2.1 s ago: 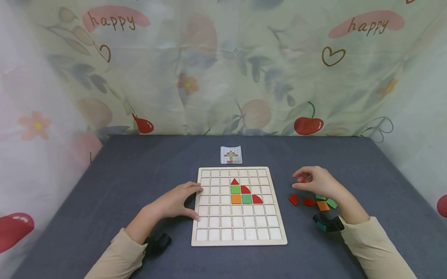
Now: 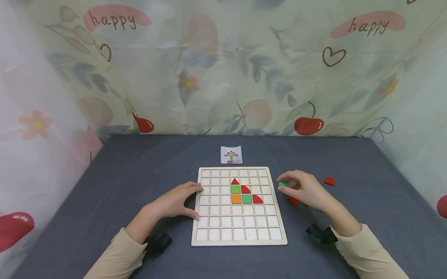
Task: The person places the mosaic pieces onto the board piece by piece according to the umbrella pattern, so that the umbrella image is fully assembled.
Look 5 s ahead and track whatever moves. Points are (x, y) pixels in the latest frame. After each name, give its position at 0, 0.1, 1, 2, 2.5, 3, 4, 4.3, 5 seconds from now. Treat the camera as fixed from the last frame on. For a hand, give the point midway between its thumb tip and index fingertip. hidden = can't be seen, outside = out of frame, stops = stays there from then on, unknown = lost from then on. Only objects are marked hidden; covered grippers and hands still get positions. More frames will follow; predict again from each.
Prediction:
green square tile: (283, 184) (281, 185) (256, 189) (234, 198) (227, 199) stops
right hand: (277, 184) (276, 185) (254, 190) (235, 197) (228, 198) (227, 197) (279, 173) (293, 176) (295, 180)

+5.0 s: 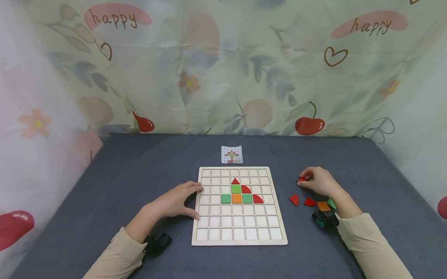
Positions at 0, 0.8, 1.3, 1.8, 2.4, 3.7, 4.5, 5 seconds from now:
red quarter-circle tile: (302, 180) (290, 176) (280, 177) (267, 180) (250, 185) (227, 190) stops
right hand: (296, 180) (287, 174) (279, 174) (268, 177) (251, 180) (227, 184) (227, 185) (245, 177)

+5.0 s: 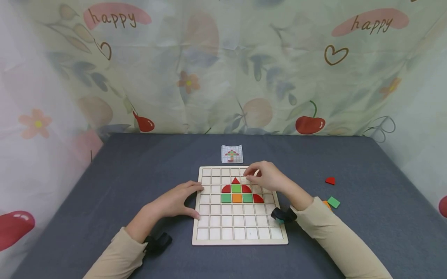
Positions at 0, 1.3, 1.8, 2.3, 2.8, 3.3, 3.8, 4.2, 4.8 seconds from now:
red quarter-circle tile: hidden (294, 198) (291, 191) (285, 186) (273, 182) (259, 182) (245, 188) (234, 191) (219, 196)
right hand: (245, 176) (289, 197) (286, 190) (280, 186) (269, 181) (256, 182) (245, 185) (234, 188) (221, 191)

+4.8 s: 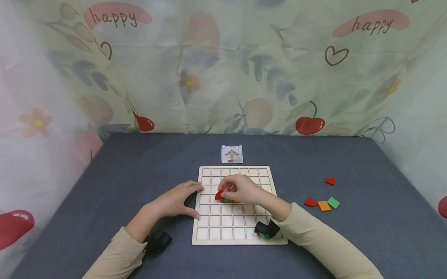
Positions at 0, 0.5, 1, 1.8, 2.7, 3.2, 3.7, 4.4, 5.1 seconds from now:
green square tile: (334, 202) (334, 202) (334, 202) (334, 202) (334, 202) (334, 202) (333, 201) (322, 191) (291, 189)
right hand: (221, 191) (218, 193) (218, 194) (232, 185) (298, 180) (314, 190) (325, 201) (315, 191) (286, 189)

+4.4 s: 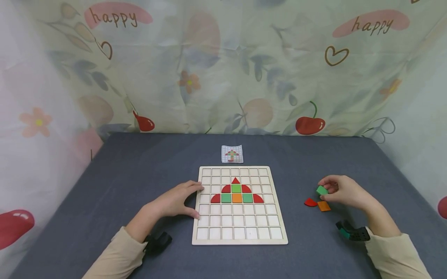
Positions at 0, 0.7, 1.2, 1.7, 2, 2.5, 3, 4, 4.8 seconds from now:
green square tile: (322, 191) (291, 189) (277, 190) (263, 197) (257, 199) (248, 205) (240, 208) stops
right hand: (315, 191) (286, 189) (273, 190) (261, 197) (256, 200) (247, 204) (239, 207) (246, 200) (297, 193)

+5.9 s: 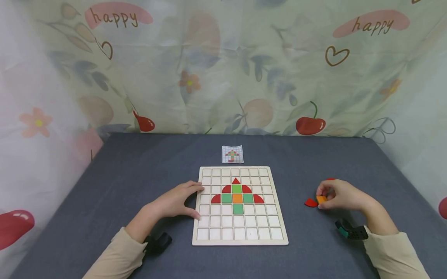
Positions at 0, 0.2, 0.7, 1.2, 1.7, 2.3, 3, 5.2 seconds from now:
orange square tile: (321, 199) (312, 195) (295, 194) (281, 196) (266, 200) (251, 210) (242, 220) (239, 221)
right hand: (314, 200) (306, 195) (287, 194) (274, 196) (263, 201) (251, 210) (242, 218) (305, 201)

